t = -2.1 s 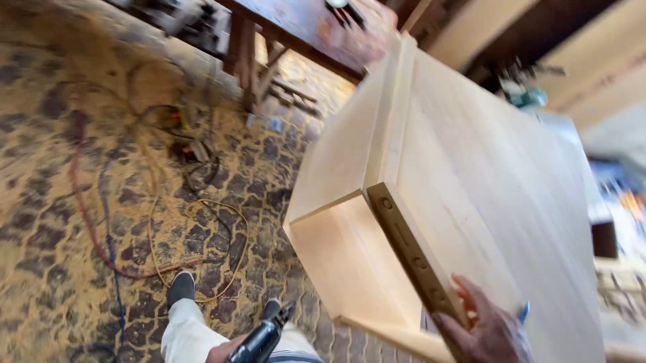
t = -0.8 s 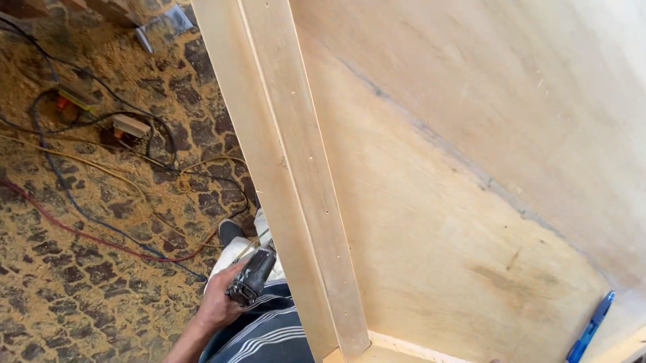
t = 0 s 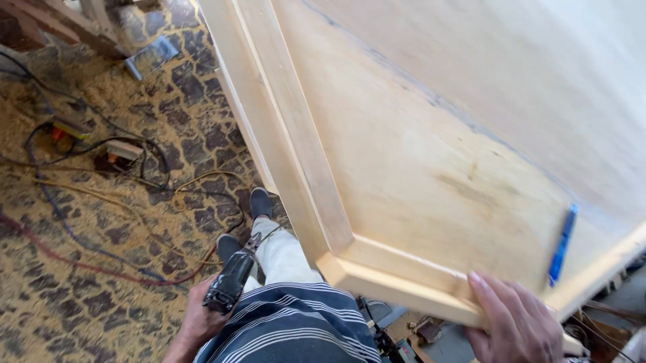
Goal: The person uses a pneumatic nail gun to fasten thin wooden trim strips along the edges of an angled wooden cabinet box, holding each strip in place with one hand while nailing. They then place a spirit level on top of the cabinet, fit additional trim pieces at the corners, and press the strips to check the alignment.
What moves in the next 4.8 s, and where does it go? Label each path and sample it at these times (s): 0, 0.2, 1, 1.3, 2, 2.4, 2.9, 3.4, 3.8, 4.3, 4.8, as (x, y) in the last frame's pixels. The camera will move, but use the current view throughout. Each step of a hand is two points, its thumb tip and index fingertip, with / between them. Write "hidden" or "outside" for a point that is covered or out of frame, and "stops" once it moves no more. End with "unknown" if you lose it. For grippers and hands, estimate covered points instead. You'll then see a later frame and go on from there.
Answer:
black pneumatic nail gun: (230, 279) (230, 294) (382, 360) (394, 354) (391, 350) (392, 342) (392, 335) outside (314, 344) (324, 344) (325, 340)
carved wooden trim strip with mitered ends: (444, 305) (447, 295) (456, 281) (453, 277) (444, 267) (450, 270) (450, 272) (448, 285) (446, 286) (427, 278) (422, 278)
left hand: (238, 295)/(236, 281) (241, 310)/(234, 296) outside/(372, 358) outside/(385, 342) (395, 360)/(386, 330) (391, 354)/(381, 309) (384, 341)/(382, 319) outside/(347, 336) (321, 356)/(308, 312) (330, 354)/(317, 305) (334, 353)/(320, 299)
right hand: (465, 313)/(483, 277) (465, 303)/(485, 262) (462, 292)/(481, 251) (459, 295)/(479, 249) (457, 288)/(471, 241) (454, 283)/(475, 239) (456, 285)/(475, 239) (452, 286)/(469, 243) (424, 276)/(442, 230) (395, 267)/(405, 209) (389, 268)/(398, 214)

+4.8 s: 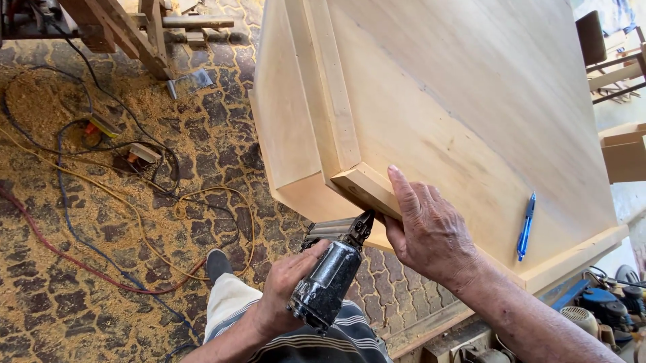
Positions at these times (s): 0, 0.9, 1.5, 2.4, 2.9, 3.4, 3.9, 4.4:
black pneumatic nail gun: (328, 277) (333, 287) (332, 280) (441, 348) (446, 348) (443, 345) (375, 356) outside
carved wooden trim strip with mitered ends: (414, 224) (390, 217) (428, 221) (480, 256) (506, 256) (525, 254) (524, 282) (524, 282)
left hand: (335, 293)/(327, 240) (340, 291)/(334, 260) (336, 304)/(337, 256) (442, 358)/(438, 334) (443, 349)/(433, 337) (430, 344)/(420, 344) outside/(365, 345) outside
right hand: (387, 221)/(397, 167) (389, 226)/(395, 168) (405, 214)/(405, 160) (542, 298)/(517, 246) (547, 292)/(542, 245) (552, 294)/(568, 248) (555, 305)/(567, 269) outside

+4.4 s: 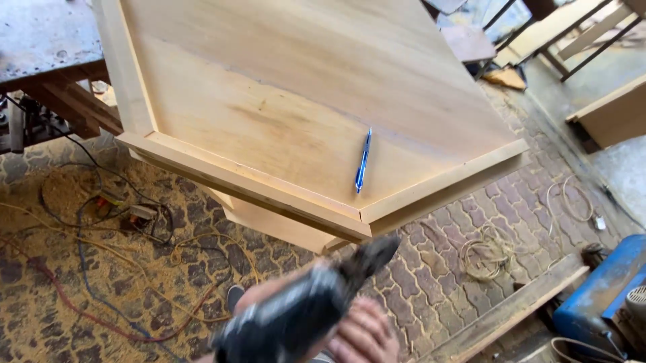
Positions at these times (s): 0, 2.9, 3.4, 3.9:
right hand: (329, 334)/(338, 331) (31, 279)/(37, 276) outside outside

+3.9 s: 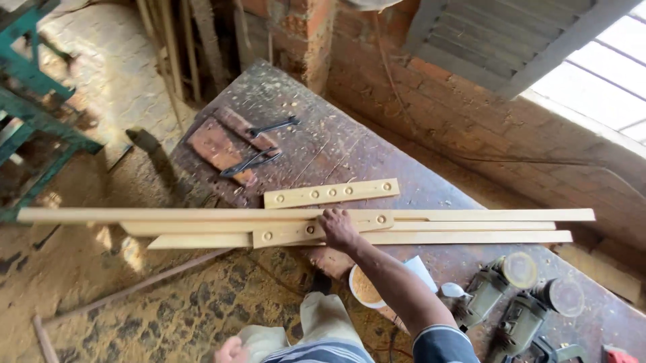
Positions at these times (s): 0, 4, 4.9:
carved wooden trim strip with pencil marks: (323, 228) hidden outside
level-like wooden strip with carved circles: (332, 193) outside outside
right hand: (321, 240)/(323, 217) outside outside

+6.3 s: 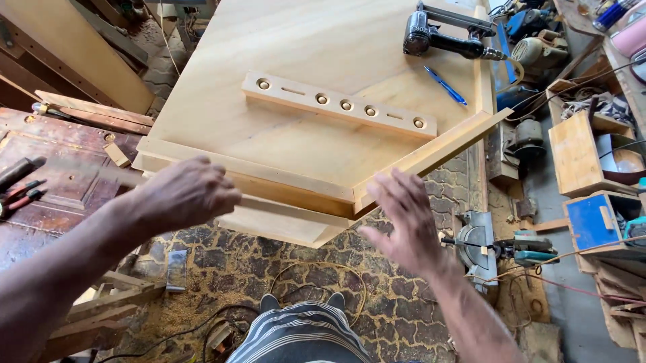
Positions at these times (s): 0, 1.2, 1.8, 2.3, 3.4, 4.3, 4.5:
carved wooden trim strip with pencil marks: (207, 195) (251, 186) (232, 180) (229, 171) (216, 185) (209, 193) (212, 186)
left hand: (235, 208)/(215, 207) (291, 208)/(273, 186) (289, 201)/(262, 186) (246, 182)/(222, 163) (180, 181)/(166, 159) (157, 183)/(150, 161) (163, 179)/(152, 158)
right hand: (361, 229)/(371, 194) (361, 216)/(361, 178) (361, 217)/(362, 183) (350, 207)/(358, 199) (353, 216)/(347, 191) (356, 212)/(345, 182) (336, 203)/(346, 197)

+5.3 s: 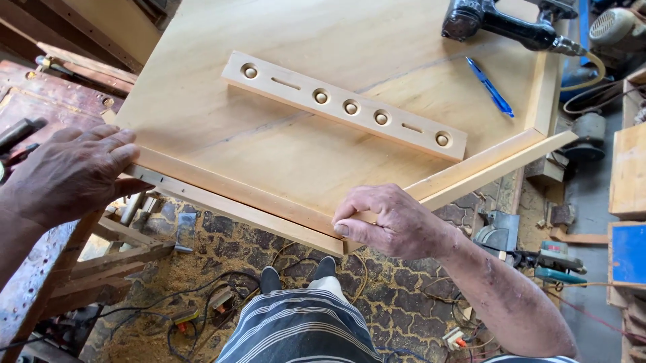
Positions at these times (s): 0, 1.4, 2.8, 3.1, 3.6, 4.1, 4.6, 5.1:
carved wooden trim strip with pencil marks: (197, 200) (207, 191) (191, 201) (194, 199) (195, 196) (198, 191) (189, 208) (207, 204)
left hand: (145, 189)/(130, 161) (160, 189)/(144, 162) (224, 219)/(204, 187) (246, 222)/(232, 191) (249, 223)/(238, 186) (243, 201)/(239, 187) (233, 214)/(227, 203) (230, 209)/(225, 201)
right hand: (341, 230)/(343, 228) (334, 232)/(353, 238) (338, 234)/(342, 222) (327, 227)/(336, 218) (329, 227)/(329, 218) (337, 230)/(331, 212) (332, 247)/(342, 217) (342, 246)/(344, 240)

